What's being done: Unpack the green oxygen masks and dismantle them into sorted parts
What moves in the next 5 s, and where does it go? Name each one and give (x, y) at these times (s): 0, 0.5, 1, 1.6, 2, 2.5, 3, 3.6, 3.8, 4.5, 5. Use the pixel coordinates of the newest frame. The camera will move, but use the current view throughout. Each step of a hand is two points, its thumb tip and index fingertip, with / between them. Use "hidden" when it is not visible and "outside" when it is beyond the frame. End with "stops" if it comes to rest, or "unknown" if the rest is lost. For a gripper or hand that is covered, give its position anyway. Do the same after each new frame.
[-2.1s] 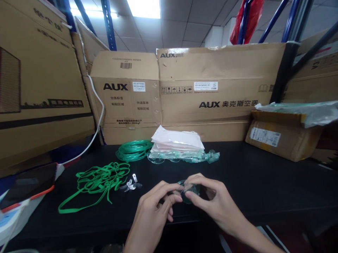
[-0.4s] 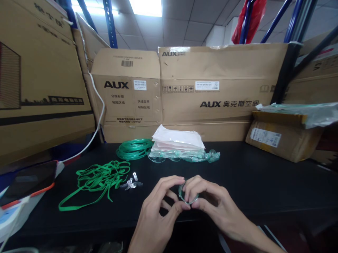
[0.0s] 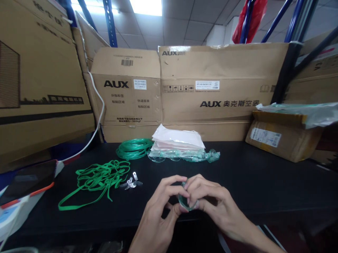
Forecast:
clear green oxygen mask: (187, 199) (186, 204) (186, 204) (188, 205) (188, 210) (186, 200) (184, 196) (184, 194) (183, 200) (187, 202) (188, 203)
left hand: (180, 201)/(188, 201) (182, 205)/(187, 190) (183, 207)/(190, 192) (180, 199)/(186, 194) (178, 203)/(190, 207) (172, 197)/(184, 205) (173, 198)/(185, 202) (171, 197)/(182, 205) (173, 197)/(183, 206) (179, 204)/(184, 213) (179, 203)/(185, 214)
right hand: (189, 202)/(190, 213) (187, 212)/(190, 223) (186, 216)/(190, 226) (190, 218)/(194, 218) (188, 230)/(193, 224) (192, 212)/(184, 210) (189, 209)/(182, 211) (190, 213)/(180, 218) (187, 213)/(181, 219) (187, 222)/(185, 208) (188, 205)/(188, 208)

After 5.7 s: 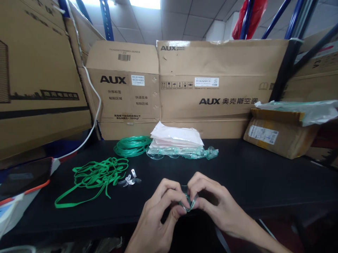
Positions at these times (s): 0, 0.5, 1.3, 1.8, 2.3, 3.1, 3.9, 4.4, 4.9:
clear green oxygen mask: (188, 199) (188, 201) (187, 200) (186, 196) (213, 170) (180, 188) stops
left hand: (179, 203)/(188, 211) (179, 202)/(188, 215) (182, 203)/(189, 201) (180, 200)/(188, 211) (207, 172)/(216, 176) (122, 195)/(124, 198) (105, 164)/(112, 164) unknown
right hand: (189, 201)/(193, 206) (189, 208)/(195, 218) (189, 207)/(190, 204) (192, 200)/(190, 214) (215, 172)/(211, 164) (186, 200)/(174, 182) stops

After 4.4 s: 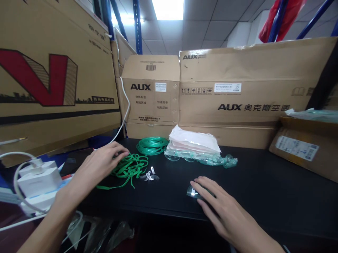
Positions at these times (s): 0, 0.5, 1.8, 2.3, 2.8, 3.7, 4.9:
clear green oxygen mask: (195, 192) (195, 192) (214, 185) (212, 185) (216, 180) stops
green elastic strap: hidden (126, 158) (195, 176) (193, 183) (193, 179) (195, 181) (194, 184)
right hand: (202, 204)/(190, 184) (202, 204)/(190, 184) (215, 192)/(207, 173) (211, 186)/(205, 187) (215, 183)/(209, 173) (221, 171)/(211, 166) (211, 178)/(211, 170)

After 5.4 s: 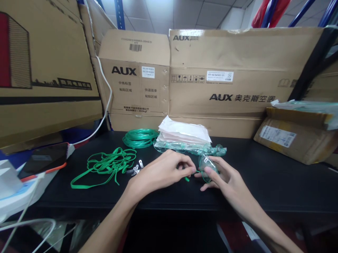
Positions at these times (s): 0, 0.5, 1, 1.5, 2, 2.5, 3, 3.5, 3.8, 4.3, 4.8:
clear green oxygen mask: (208, 169) (208, 169) (208, 169) (204, 169) (204, 170) (206, 169) (203, 167) (205, 166) (205, 166) (214, 161) (211, 165)
green elastic strap: (186, 177) (188, 178) (189, 180) (190, 180) (192, 181) (197, 178) (204, 174) (207, 169) (205, 172) (201, 185) (197, 178)
left hand: (193, 169)/(195, 175) (194, 169)/(196, 176) (199, 172)/(198, 178) (205, 171)/(202, 179) (211, 176)/(207, 177) (204, 171)/(203, 176) (204, 170)/(205, 173) (203, 168)/(202, 172) (203, 169)/(202, 171) (195, 172)/(187, 191) (197, 181)/(197, 186)
right hand: (204, 167)/(202, 160) (204, 169)/(203, 160) (204, 169)/(204, 162) (206, 173)/(206, 157) (208, 174)/(204, 176) (212, 169)/(212, 174) (208, 174)/(210, 171) (224, 164)/(223, 170) (214, 167)/(218, 163) (218, 161)/(215, 151) (212, 163)/(209, 155)

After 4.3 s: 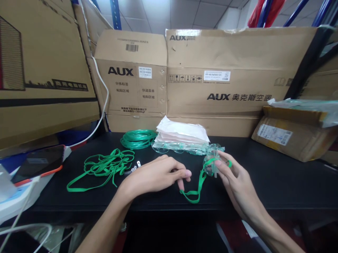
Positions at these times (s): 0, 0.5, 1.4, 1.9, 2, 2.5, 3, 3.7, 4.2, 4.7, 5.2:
clear green oxygen mask: (212, 161) (209, 165) (205, 166) (206, 165) (208, 165) (214, 162) (213, 163) (212, 162) (213, 162) (213, 161) (210, 164)
green elastic strap: (200, 186) (195, 178) (193, 185) (193, 186) (195, 186) (203, 186) (199, 185) (196, 181) (194, 176) (195, 175) (202, 172)
left hand: (193, 172)/(186, 192) (196, 181)/(195, 186) (202, 180)/(197, 177) (193, 171)/(195, 168) (196, 169)/(195, 161) (204, 164)/(202, 177) (202, 160)/(199, 168) (200, 156)/(198, 158) (203, 163)/(203, 161) (201, 164)/(202, 163) (195, 164)/(200, 166)
right hand: (215, 160)/(213, 151) (209, 163)/(207, 154) (209, 166)/(204, 156) (210, 164)/(207, 155) (213, 162)/(209, 153) (220, 161)/(215, 152) (217, 169)/(217, 154) (216, 169)/(216, 154) (216, 168)/(217, 152) (216, 167)/(218, 152) (208, 174)/(216, 162)

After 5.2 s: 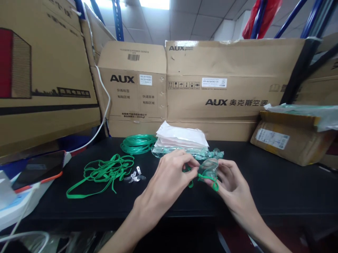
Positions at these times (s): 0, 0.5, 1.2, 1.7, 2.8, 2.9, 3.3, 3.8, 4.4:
clear green oxygen mask: (209, 169) (210, 169) (212, 169) (214, 167) (203, 186) (204, 187) (201, 184) stops
green elastic strap: (201, 177) (201, 175) (202, 175) (201, 175) (192, 174) (192, 174) (177, 189) (192, 182) (193, 179)
left hand: (194, 169)/(199, 171) (192, 168)/(196, 170) (199, 166)/(203, 166) (199, 166)/(204, 167) (200, 174)/(200, 173) (200, 175)/(200, 173) (182, 178)/(180, 175) (206, 195)/(203, 172) (201, 180)/(204, 174)
right hand: (207, 179)/(215, 166) (207, 178)/(215, 167) (210, 177)/(219, 165) (213, 175)/(220, 163) (206, 176)/(203, 177) (206, 175)/(204, 179) (204, 176)/(202, 181) (202, 179)/(200, 183) (207, 178)/(204, 180)

